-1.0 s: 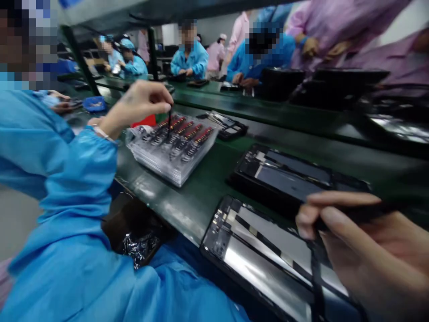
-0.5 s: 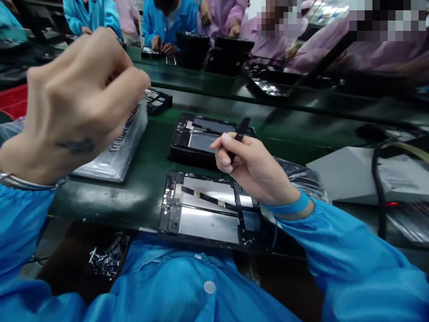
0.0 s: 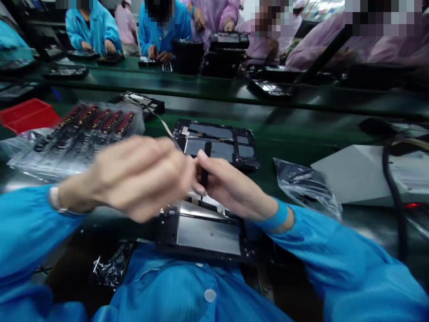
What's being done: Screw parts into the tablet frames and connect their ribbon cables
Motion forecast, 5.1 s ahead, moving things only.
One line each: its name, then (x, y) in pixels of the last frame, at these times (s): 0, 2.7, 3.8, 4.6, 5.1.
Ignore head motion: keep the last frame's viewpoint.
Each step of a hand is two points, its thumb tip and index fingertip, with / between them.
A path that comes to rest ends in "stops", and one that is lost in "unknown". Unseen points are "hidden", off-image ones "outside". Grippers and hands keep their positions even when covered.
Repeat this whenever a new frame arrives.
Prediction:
black tweezers: (206, 163) hidden (230, 171) (236, 199) (239, 189)
thin black ribbon cable: (168, 131) hidden (210, 177) (193, 221) (199, 207)
left hand: (176, 178)/(193, 175) (103, 260)/(116, 258) (205, 179)/(204, 176) (124, 187)/(130, 188) (83, 239)/(89, 232)

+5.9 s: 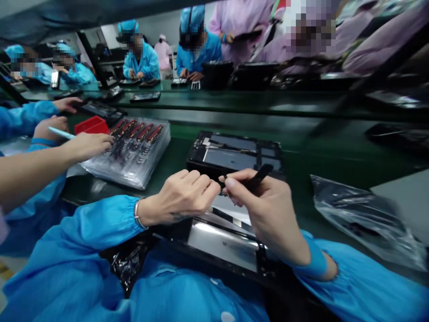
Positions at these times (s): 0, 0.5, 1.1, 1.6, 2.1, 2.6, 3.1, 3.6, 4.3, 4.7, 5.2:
black tweezers: (255, 180) (251, 189) (262, 212) (262, 209) (262, 208) (261, 208) (268, 207) (268, 207) (265, 209) (262, 208) (273, 196)
thin black ribbon cable: (222, 186) (223, 162) (233, 199) (238, 200) (239, 201) (240, 202) (241, 201) (243, 201) (242, 202) (241, 200) (249, 202)
left hand: (219, 189)/(203, 192) (226, 168)/(231, 172) (214, 190)/(220, 190) (217, 203)/(224, 198) (217, 206)/(224, 201) (214, 202)/(223, 203) (222, 208)/(226, 205) (216, 202)/(233, 199) (218, 204)/(230, 199) (218, 201)/(232, 198) (230, 204)/(247, 200)
right hand: (224, 178)/(223, 184) (225, 183)/(223, 186) (259, 206)/(255, 215) (260, 205)/(258, 215) (260, 205)/(258, 214) (259, 206)/(257, 213) (259, 204)/(258, 211) (259, 205)/(261, 212) (259, 207)/(260, 213) (259, 208)/(262, 212) (269, 196)/(265, 192)

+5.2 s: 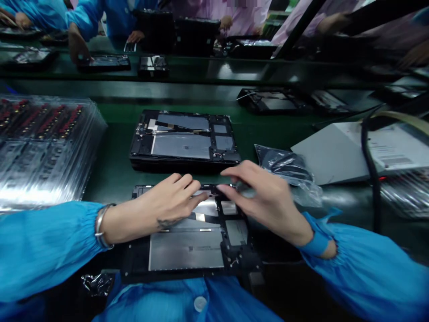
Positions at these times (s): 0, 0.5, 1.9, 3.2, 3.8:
black tweezers: (229, 186) outside (362, 268) (255, 320) (205, 268)
open tablet frame: (190, 233) (192, 236) (277, 205) (183, 250) (190, 228)
thin black ribbon cable: (208, 192) (200, 199) hidden hidden hidden
left hand: (190, 200)/(206, 191) (190, 181)/(187, 187) (222, 198)/(190, 209) (177, 196)/(172, 181) (135, 202)/(140, 188)
right hand: (225, 187)/(221, 183) outside/(157, 286) (310, 228)/(301, 198) outside/(197, 312) (199, 276)/(183, 258)

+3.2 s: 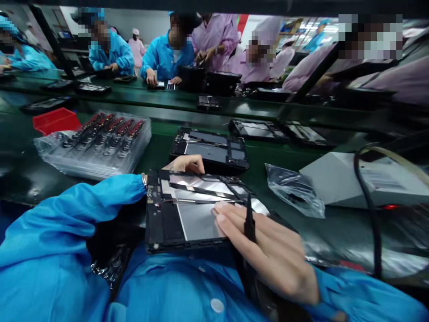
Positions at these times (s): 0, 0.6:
black tweezers: (249, 228) (218, 235)
left hand: (203, 178)/(199, 171) (168, 185)/(170, 179)
right hand: (234, 239)/(216, 223) (212, 241)/(202, 225)

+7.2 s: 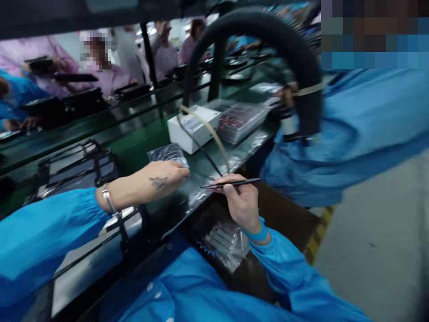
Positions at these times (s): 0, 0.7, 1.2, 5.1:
black tweezers: (231, 183) (311, 156) hidden hidden
left hand: (184, 180)/(189, 181) (225, 160)/(234, 154) (83, 229)/(93, 221) unknown
right hand: (224, 183)/(218, 182) (332, 159)/(319, 168) unknown

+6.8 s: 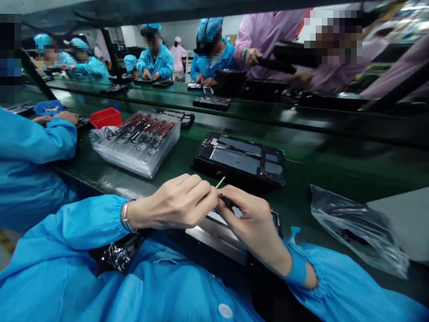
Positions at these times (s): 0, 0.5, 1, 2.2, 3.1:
black tweezers: (229, 203) (223, 206) (218, 208) (252, 176) (247, 201)
thin black ribbon cable: (221, 182) (211, 196) (203, 208) (229, 180) (210, 207)
left hand: (214, 196)/(207, 198) (113, 230)/(110, 232) (117, 206)/(120, 207) (223, 178)/(225, 175) (199, 175)/(200, 180)

